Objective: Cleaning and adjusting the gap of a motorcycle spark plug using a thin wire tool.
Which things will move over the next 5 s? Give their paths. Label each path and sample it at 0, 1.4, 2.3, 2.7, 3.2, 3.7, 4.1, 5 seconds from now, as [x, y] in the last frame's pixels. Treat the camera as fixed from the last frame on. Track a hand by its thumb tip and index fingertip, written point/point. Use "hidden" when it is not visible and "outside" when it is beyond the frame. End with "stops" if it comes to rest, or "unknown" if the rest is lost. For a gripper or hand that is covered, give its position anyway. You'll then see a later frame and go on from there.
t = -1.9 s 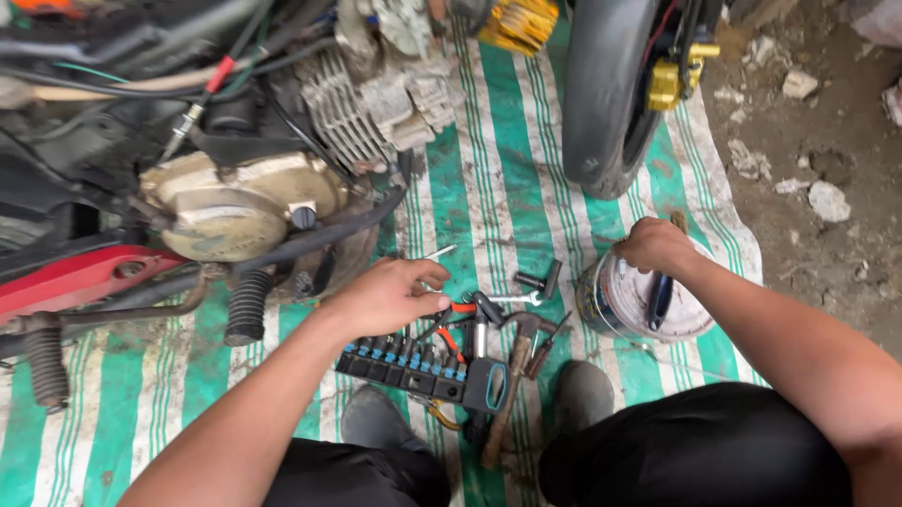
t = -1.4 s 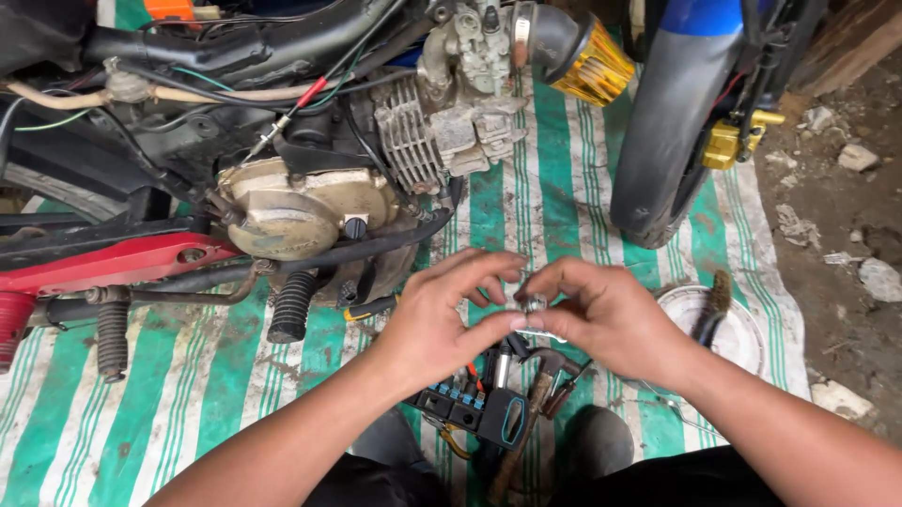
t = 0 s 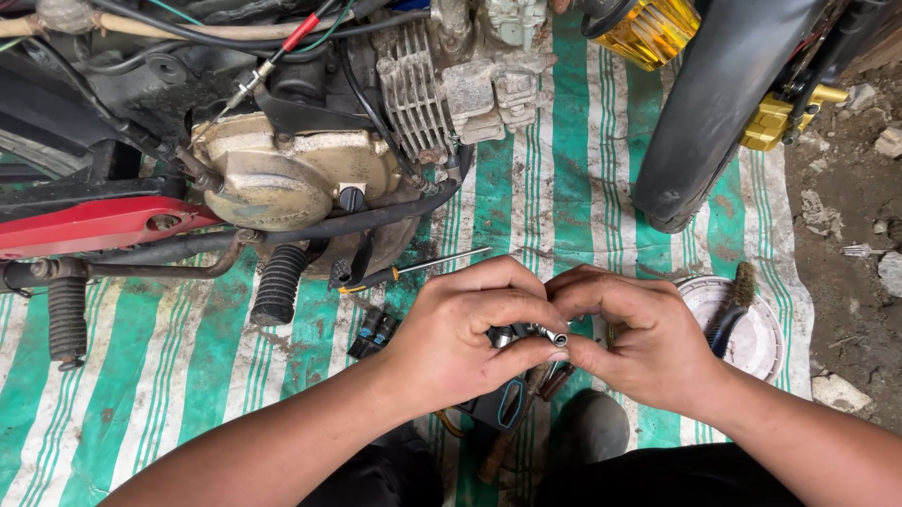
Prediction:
spark plug with white insulator: [547, 334] hidden hidden [490, 263] [509, 271] [528, 290] [523, 296] [521, 301]
right hand: [544, 342]/[554, 323] [726, 324]/[729, 323] [771, 268]/[771, 263] [678, 275]/[664, 269] [602, 310]/[609, 295] [604, 329]/[609, 320] [597, 343]/[600, 340] [591, 340]/[587, 343]

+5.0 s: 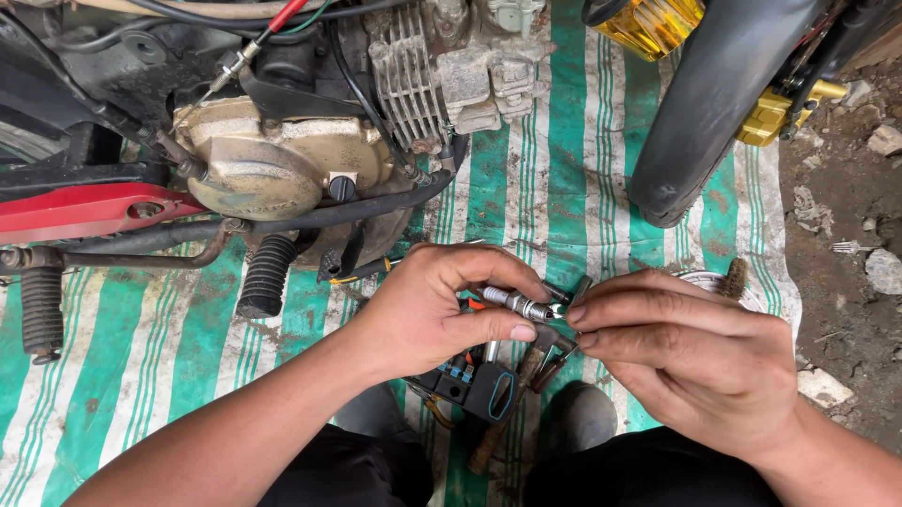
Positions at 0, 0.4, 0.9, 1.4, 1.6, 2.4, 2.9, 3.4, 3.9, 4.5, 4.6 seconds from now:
thin copper wire: hidden hidden [561, 326] [561, 313] [563, 306] [561, 308] [567, 299] [565, 289] stops
left hand: [525, 339]/[534, 305] [523, 329]/[537, 299] [522, 339]/[526, 304] [525, 316]/[534, 295] [524, 320]/[531, 294] [526, 320]/[529, 293] [523, 309]/[529, 287] [526, 319]/[523, 288] stops
right hand: [589, 346]/[586, 350] [586, 340]/[584, 337] [579, 347]/[579, 331] [580, 336]/[584, 322] [579, 336]/[583, 320] [578, 333]/[581, 317] [574, 315]/[571, 293] [565, 310]/[559, 304] stops

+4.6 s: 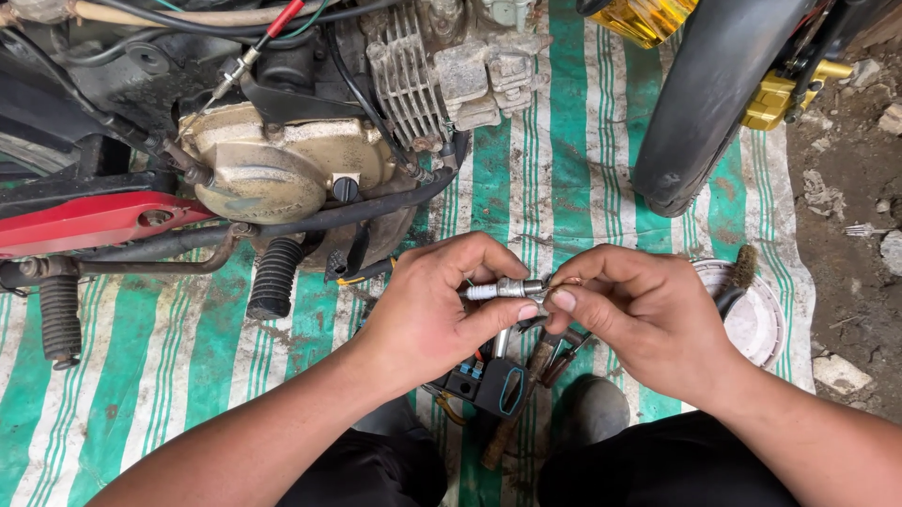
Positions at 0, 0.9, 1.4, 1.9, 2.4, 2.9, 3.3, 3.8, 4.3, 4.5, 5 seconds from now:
spark plug with white insulator: [506, 289] [510, 280] [512, 284] [515, 289] [512, 288] [507, 288] [505, 290] [508, 291] [525, 303] stops
left hand: [525, 312]/[516, 284] [515, 301]/[525, 276] [517, 303]/[532, 281] [523, 309]/[533, 285] [521, 308]/[531, 287] [517, 311]/[522, 287] [516, 314]/[520, 288] [520, 310]/[526, 289] [513, 299]/[520, 312] [519, 305]/[524, 299] [515, 292]/[515, 305]
right hand: [563, 304]/[553, 299] [579, 301]/[573, 288] [576, 301]/[572, 288] [575, 303]/[569, 287] [573, 305]/[565, 290] [567, 312]/[552, 307] [562, 313]/[560, 300] [569, 306]/[565, 288] [567, 310]/[561, 290] [570, 310]/[564, 293] [562, 321]/[555, 300]

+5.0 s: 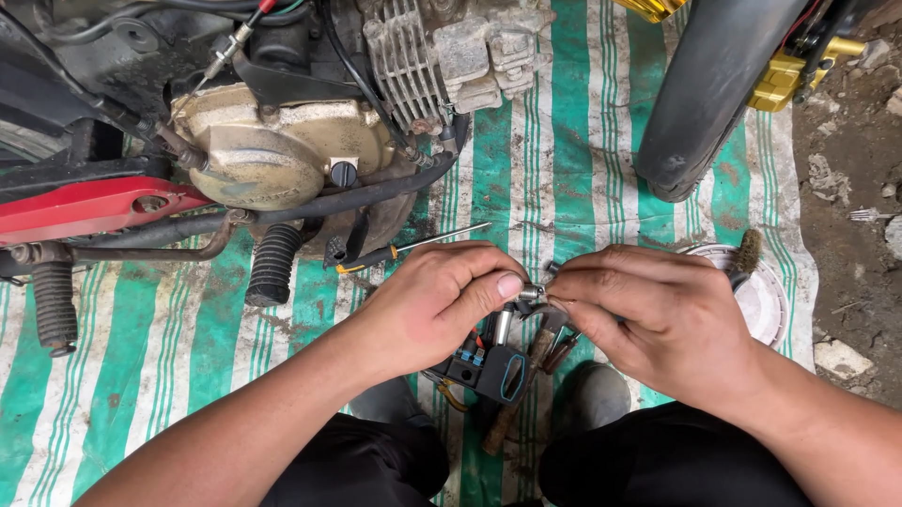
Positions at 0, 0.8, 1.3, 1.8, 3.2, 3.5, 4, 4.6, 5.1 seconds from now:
spark plug with white insulator: [526, 292] [509, 270] [503, 267] [506, 272] [500, 267] [505, 271] [480, 253] [485, 259] hidden
thin copper wire: hidden [560, 288] [555, 284] [554, 279] [548, 284] [552, 279] [560, 264] [555, 279] [545, 289]
left hand: [515, 280]/[515, 294] [515, 289]/[518, 270] [511, 291]/[513, 266] [512, 285]/[513, 264] [508, 288]/[500, 271] [509, 298]/[494, 277] [487, 284]/[484, 250] [493, 290]/[489, 256] [511, 282]/[520, 270]
right hand: [563, 310]/[556, 289] [566, 300]/[557, 289] [560, 302]/[549, 292] [564, 291]/[560, 275] [557, 304]/[545, 292] [556, 297]/[544, 292] [574, 280]/[562, 270] [572, 294]/[563, 276] [564, 293]/[564, 284]

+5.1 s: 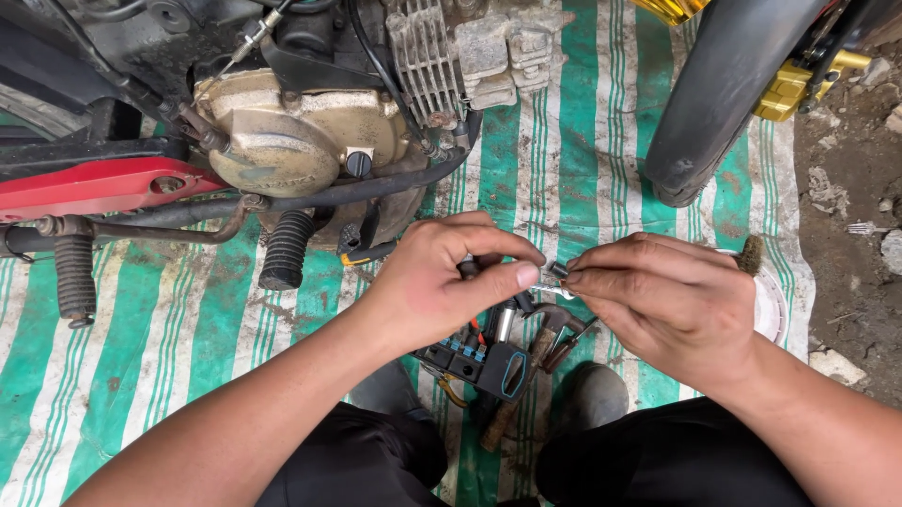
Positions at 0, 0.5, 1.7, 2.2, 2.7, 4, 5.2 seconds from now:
spark plug with white insulator: hidden hidden [386, 207] outside outside outside [15, 165]
thin copper wire: [558, 286] [550, 285] [558, 253] [549, 234] [547, 232] [549, 244] [549, 214]
left hand: [526, 277]/[534, 267] [528, 280]/[527, 280] [401, 230]/[412, 151] outside [8, 172]/outside [13, 177]/[19, 172] [27, 172]/[33, 164]
right hand: [576, 290]/[578, 281] [567, 299]/[567, 286] [582, 273]/[579, 260] [568, 244]/[564, 230] [565, 244]/[563, 227] [557, 257]/[554, 242] [561, 222]/[561, 212]

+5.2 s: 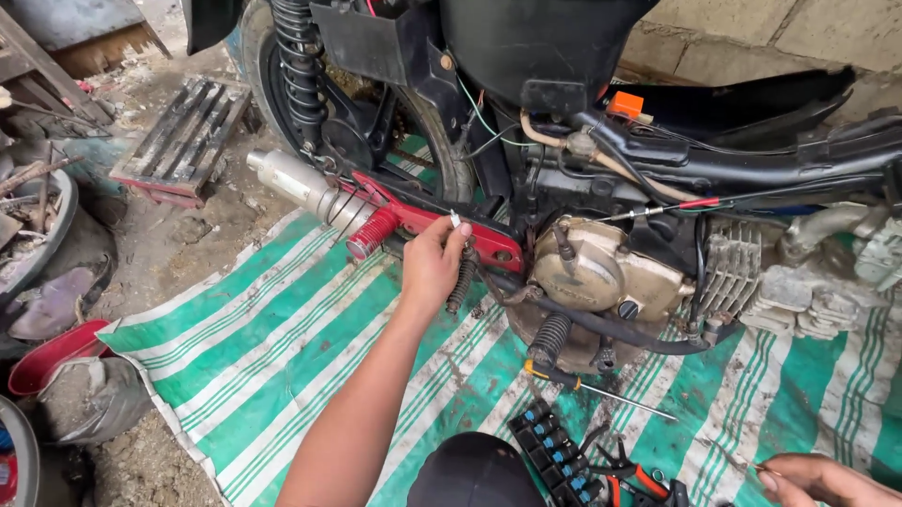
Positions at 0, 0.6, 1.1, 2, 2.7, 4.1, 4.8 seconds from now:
spark plug with white insulator: [457, 223] [718, 345] outside outside outside outside outside
thin copper wire: [757, 466] [777, 479] outside outside outside outside outside
left hand: [463, 230]/[459, 225] [713, 342]/[723, 344] outside outside outside outside outside
right hand: [769, 483]/[772, 473] outside/[798, 497] outside outside outside outside outside

